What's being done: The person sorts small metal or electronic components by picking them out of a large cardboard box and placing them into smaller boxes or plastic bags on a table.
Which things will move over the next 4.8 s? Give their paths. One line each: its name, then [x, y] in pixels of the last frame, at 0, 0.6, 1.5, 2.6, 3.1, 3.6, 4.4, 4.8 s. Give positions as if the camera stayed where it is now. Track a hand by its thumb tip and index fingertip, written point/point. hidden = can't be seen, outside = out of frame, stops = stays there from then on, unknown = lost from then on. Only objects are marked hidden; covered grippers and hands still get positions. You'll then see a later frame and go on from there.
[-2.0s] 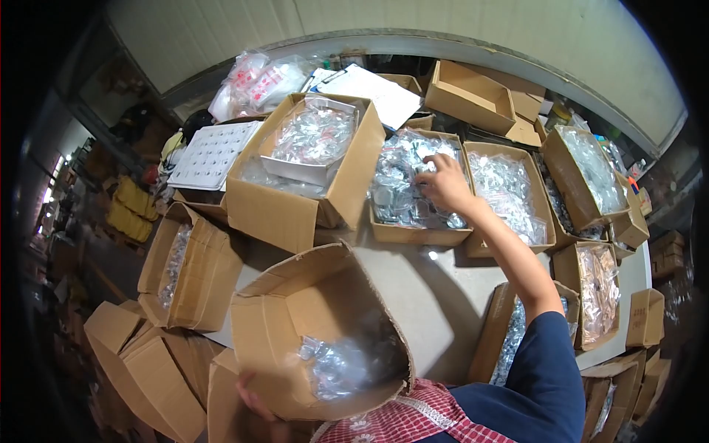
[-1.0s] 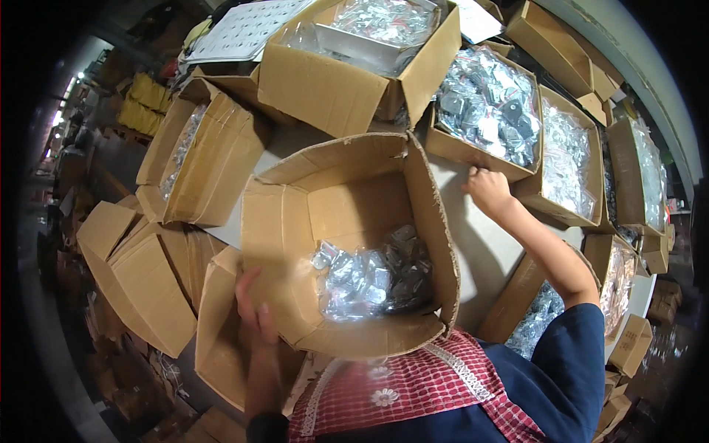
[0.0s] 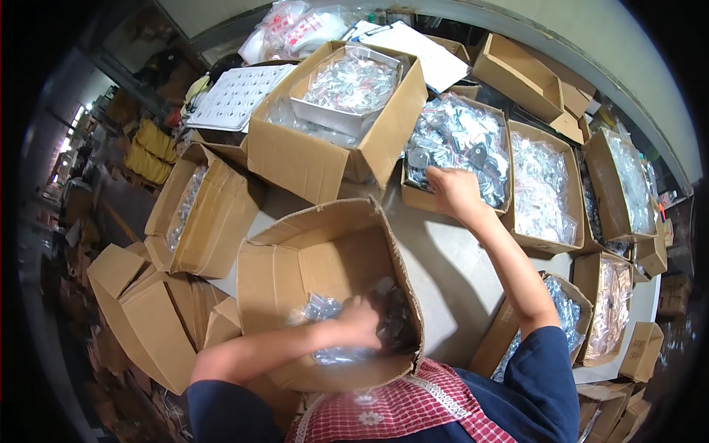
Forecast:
handful of bagged metal parts: [388, 316] [387, 311] [449, 134] hidden hidden hidden hidden hidden
handful of bagged metal parts: hidden hidden hidden hidden [388, 300] [396, 315] [382, 327] [362, 321]
left hand: [377, 343]/[371, 322] [385, 329]/[382, 309] [472, 116]/[463, 105] [439, 293]/[432, 298] [393, 300]/[388, 280] [400, 331]/[400, 310] [393, 327]/[394, 319] [371, 329]/[371, 310]
right hand: [438, 182]/[439, 182] [457, 229]/[449, 225] [487, 254]/[483, 251] [478, 272]/[483, 254] [472, 264]/[482, 237] [479, 274]/[483, 251] [476, 277]/[475, 249] [478, 279]/[475, 257]

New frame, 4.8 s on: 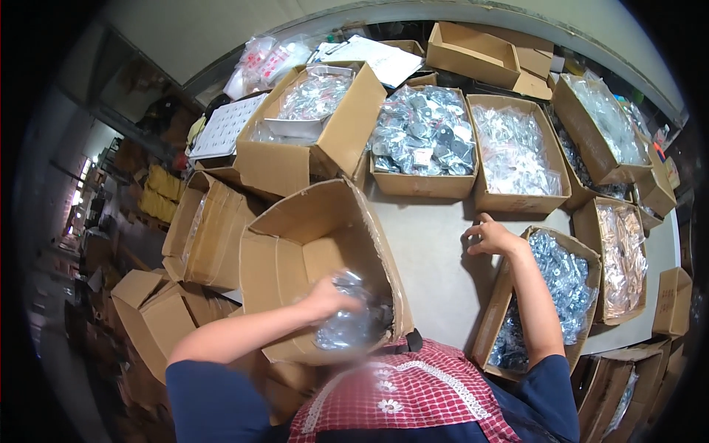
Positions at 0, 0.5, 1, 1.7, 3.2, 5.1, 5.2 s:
handful of bagged metal parts: [352, 301] [395, 103] hidden hidden hidden hidden hidden
small clear zip bag: hidden hidden [383, 188] [394, 192] [217, 309] [212, 296] [210, 298]
small shiny metal plate: hidden hidden hidden [337, 238] [337, 238] [350, 234] [352, 234]
left hand: [362, 308]/[361, 291] [402, 82]/[402, 95] [302, 169]/[313, 152] [264, 280]/[270, 240] [275, 295]/[262, 286] [252, 279]/[243, 262] [251, 280]/[242, 263]
right hand: [472, 254]/[467, 234] [470, 253]/[474, 223] [461, 230]/[457, 216] [418, 187]/[425, 191] [412, 268]/[400, 264] [372, 246]/[360, 235] [374, 247]/[363, 236]

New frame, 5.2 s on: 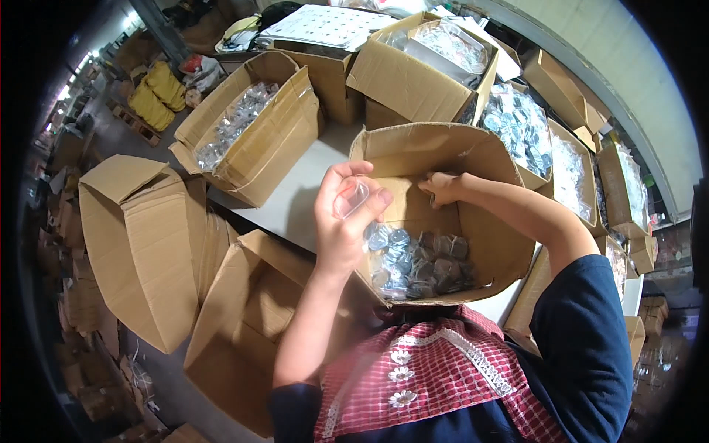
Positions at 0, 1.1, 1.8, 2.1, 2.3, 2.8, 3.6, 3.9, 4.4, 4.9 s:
small clear zip bag: [351, 198] [370, 200] [379, 204] [389, 193] [372, 206] [363, 185] [368, 183] [363, 184] [387, 195] [392, 202]
small shiny metal plate: [424, 186] [415, 181] [381, 190] hidden hidden hidden hidden hidden hidden hidden
small flat metal pieces: hidden hidden hidden hidden hidden hidden [422, 243] [422, 239] [420, 134] [399, 181]
left hand: [390, 194]/[371, 169] [402, 202]/[387, 177] [411, 211]/[407, 186] [411, 214]/[409, 174] [400, 216]/[394, 169] [394, 189]/[389, 178] [402, 190]/[397, 183] [402, 191]/[394, 169] [420, 214]/[413, 201] [424, 224]/[419, 203]
right hand: [432, 206]/[421, 192] [418, 197]/[416, 184] [405, 202]/[377, 190] [408, 214]/[376, 208] [394, 212]/[376, 202] [400, 146]/[384, 128] [437, 256]/[418, 241] [433, 252]/[417, 243] [421, 154]/[417, 132] [409, 196]/[397, 179]

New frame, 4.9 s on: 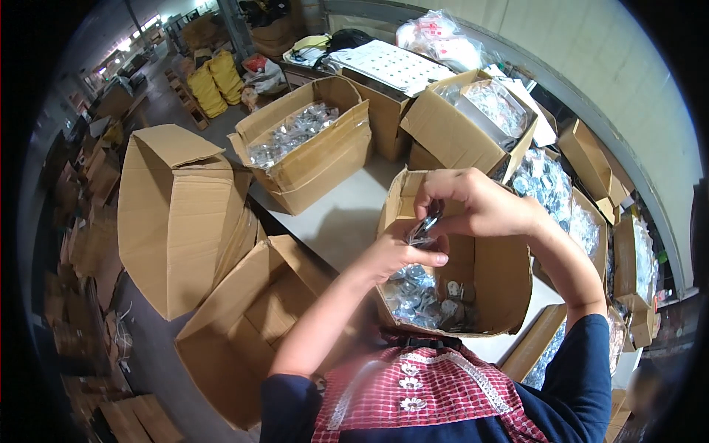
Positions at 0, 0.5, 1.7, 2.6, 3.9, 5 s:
large worn cardboard box: [456, 255] [456, 255] [456, 255] [456, 255] [436, 262] [456, 261]
small clear zip bag: [419, 236] [419, 242] [465, 236] [514, 260] hidden hidden
small flat metal pieces: [430, 218] [419, 239] hidden hidden hidden hidden
left hand: [443, 260]/[442, 242] [441, 261]/[444, 242] [447, 222]/[443, 221] [508, 237]/[509, 237] [402, 206]/[380, 183] [414, 204]/[401, 171]
right hand: [436, 232]/[429, 216] [446, 242]/[435, 230] [496, 222]/[497, 222] [519, 277]/[526, 258] [525, 162]/[520, 153] [464, 271]/[458, 253]

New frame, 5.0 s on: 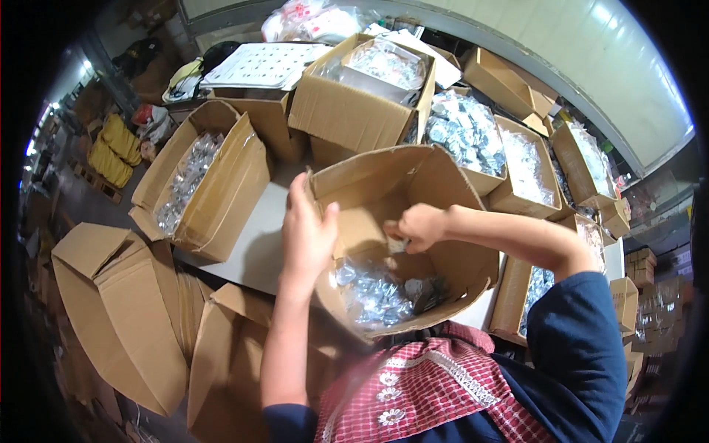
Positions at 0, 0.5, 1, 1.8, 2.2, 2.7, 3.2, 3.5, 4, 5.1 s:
large worn cardboard box: [401, 241] [396, 242] [396, 241] [391, 240] [386, 244] [344, 244] stops
handful of bagged metal parts: hidden hidden [367, 299] [381, 292] [482, 143] [450, 109] hidden hidden hidden hidden
left hand: [332, 205]/[304, 175] [332, 205]/[300, 178] [332, 203]/[302, 183] [324, 210]/[294, 184] [314, 220]/[301, 185] [366, 319]/[365, 263] [349, 322]/[345, 297] [367, 323]/[349, 292] [368, 317]/[346, 292] [370, 335]/[358, 294]
right hand: [414, 246]/[400, 230] [449, 157]/[438, 142] [390, 322]/[347, 290] [394, 297]/[379, 288] [497, 173]/[498, 151] [454, 114]/[459, 103] [473, 97]/[471, 100] [446, 104]/[446, 106] [456, 113]/[460, 116] [493, 114]/[490, 110]

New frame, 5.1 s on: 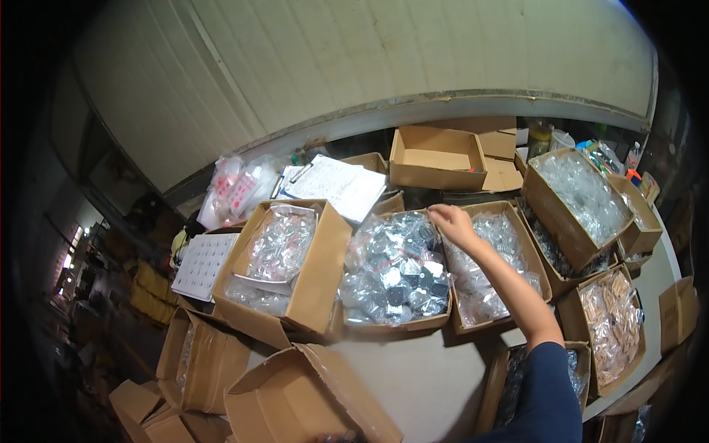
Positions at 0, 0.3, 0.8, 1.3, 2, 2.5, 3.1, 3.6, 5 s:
handful of bagged metal parts: hidden hidden hidden hidden [353, 442] [294, 411] [386, 261] hidden hidden
left hand: outside/[335, 436] outside/[337, 439] outside outside/[335, 438] outside/[347, 437] [295, 421]/[291, 403] [422, 273]/[411, 237] [326, 432]/[339, 429] [382, 233]/[383, 221]
right hand: [431, 216]/[430, 209] [415, 209]/[415, 211] [425, 194]/[420, 193] [426, 198]/[420, 196] [487, 335]/[480, 335] [512, 340]/[504, 338] [472, 339]/[460, 328] [479, 338]/[467, 328] [403, 221]/[399, 217]

